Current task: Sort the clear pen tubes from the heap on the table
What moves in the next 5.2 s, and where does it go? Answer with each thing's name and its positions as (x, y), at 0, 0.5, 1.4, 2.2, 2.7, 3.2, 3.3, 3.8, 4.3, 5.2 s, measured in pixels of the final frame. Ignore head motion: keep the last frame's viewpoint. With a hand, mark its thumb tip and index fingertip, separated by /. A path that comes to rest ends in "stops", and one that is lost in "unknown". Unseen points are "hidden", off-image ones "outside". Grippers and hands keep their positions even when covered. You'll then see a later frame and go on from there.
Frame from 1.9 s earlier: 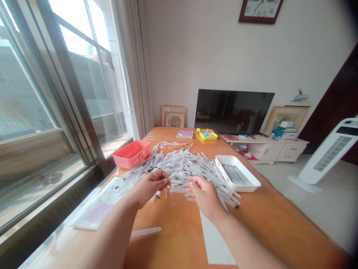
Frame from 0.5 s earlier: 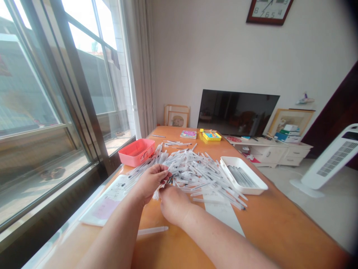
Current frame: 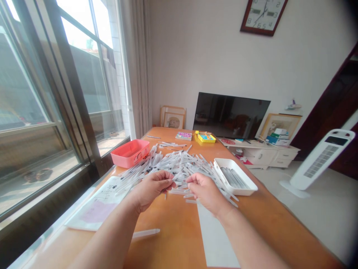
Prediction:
clear pen tube with black tip: (171, 181) (183, 186) stops
left hand: (175, 181)/(174, 183) (184, 189)/(184, 189) (183, 191)/(185, 191) (184, 193)/(185, 193) (184, 193)/(185, 193) (184, 193)/(185, 194) (183, 192)/(185, 193) (185, 191)/(185, 192) (184, 190)/(187, 192) (183, 188)/(183, 192)
right hand: (189, 186)/(187, 183) (198, 179)/(195, 178) (194, 184)/(190, 182) (196, 179)/(197, 194) (196, 179)/(198, 194) (195, 181)/(198, 195) (196, 180)/(198, 194) (197, 179)/(199, 193) (195, 181)/(199, 193) (195, 177)/(196, 191)

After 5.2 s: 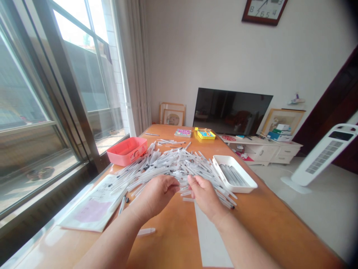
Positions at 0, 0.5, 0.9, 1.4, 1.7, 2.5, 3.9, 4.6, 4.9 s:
clear pen tube with black tip: (181, 185) (149, 172) (142, 168) (139, 168) (138, 168) (153, 172) (164, 175) stops
left hand: (178, 187)/(178, 191) (153, 163)/(152, 166) (145, 162)/(143, 165) (140, 161)/(139, 165) (140, 162)/(139, 165) (152, 164)/(145, 169) (163, 168)/(158, 171) (165, 169)/(160, 170) (165, 169)/(161, 171)
right hand: (190, 176)/(192, 190) (187, 184)/(188, 189) (177, 185)/(174, 186) (157, 187)/(154, 186) (157, 187)/(156, 188) (178, 179)/(181, 179) (178, 178)/(180, 178) stops

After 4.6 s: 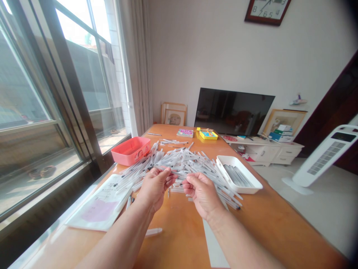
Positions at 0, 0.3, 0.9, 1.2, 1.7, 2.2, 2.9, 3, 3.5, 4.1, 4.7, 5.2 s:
clear pen tube with black tip: (174, 175) (174, 175) (177, 175) (178, 174) (185, 177) (212, 176) (240, 175) hidden hidden hidden hidden hidden
left hand: (173, 169)/(167, 170) (172, 169)/(168, 170) (173, 170)/(169, 171) (169, 168)/(166, 167) (173, 170)/(169, 164) (171, 167)/(167, 166) (167, 166)/(163, 167) (166, 166)/(163, 166) (162, 167)/(158, 167) (162, 169)/(160, 168) (156, 178)/(157, 177) (155, 178)/(159, 176)
right hand: (188, 176)/(189, 177) (188, 177)/(189, 178) (189, 176)/(191, 177) (194, 176)/(194, 175) (192, 183)/(191, 186) unknown

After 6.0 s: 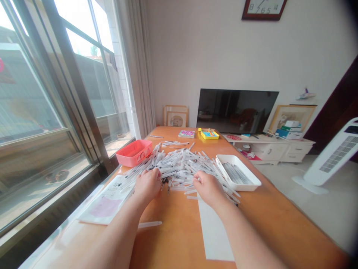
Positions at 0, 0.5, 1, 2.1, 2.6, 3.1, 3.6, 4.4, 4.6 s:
clear pen tube: hidden hidden (158, 179) (168, 171) (172, 173) (169, 176) (172, 178) (175, 183) (175, 184)
thin pen refill: hidden hidden hidden hidden (176, 178) (205, 160) (205, 163) (196, 172) (191, 175)
left hand: (158, 178)/(159, 179) (161, 180)/(163, 179) (160, 179)/(161, 179) (175, 173)/(171, 174) (178, 175)/(175, 176) (176, 176)/(174, 178) (177, 179)/(175, 182) (179, 187)/(177, 189) (180, 188)/(181, 189)
right hand: (195, 180)/(195, 182) (193, 179)/(193, 182) (192, 180)/(192, 183) (181, 184)/(176, 173) (178, 182)/(174, 181) (205, 161)/(205, 161) (214, 160)/(214, 161) (208, 163)/(213, 156) (203, 165)/(202, 160)

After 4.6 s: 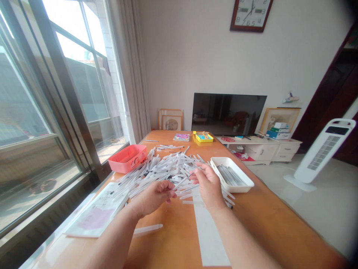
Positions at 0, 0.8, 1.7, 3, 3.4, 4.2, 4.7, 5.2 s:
clear pen tube: (170, 190) (170, 186) (157, 182) (174, 184) (176, 184) (178, 186) stops
thin pen refill: (185, 180) (177, 179) hidden hidden hidden hidden hidden hidden
left hand: (175, 193)/(176, 194) (175, 188)/(175, 190) (160, 180)/(162, 179) (173, 189)/(176, 189) (173, 190)/(177, 190) (175, 191)/(178, 191) (176, 191)/(179, 193) (176, 192)/(179, 194)
right hand: (197, 169)/(197, 164) (185, 182)/(179, 169) (175, 181)/(174, 184) (188, 175)/(188, 177) (187, 176)/(186, 177) (187, 177)/(188, 183) (194, 172)/(194, 189) (189, 177)/(195, 190)

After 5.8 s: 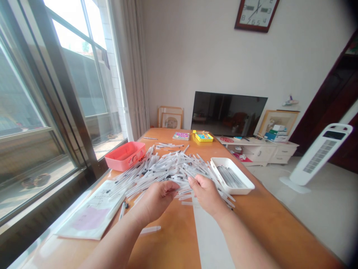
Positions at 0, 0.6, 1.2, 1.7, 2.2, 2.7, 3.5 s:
clear pen tube: (181, 188) (181, 188) (182, 189) (182, 187) (182, 188) (196, 180) (198, 179)
left hand: (176, 193)/(179, 195) (176, 193)/(179, 194) (178, 191)/(176, 203) (176, 192)/(174, 196) (178, 192)/(176, 195) (157, 179)/(159, 176) (168, 190)/(170, 192)
right hand: (190, 178)/(196, 190) (191, 178)/(194, 190) (192, 176)/(196, 188) (192, 175)/(195, 189) (187, 179)/(189, 185) (201, 173)/(201, 178) (204, 171)/(204, 177)

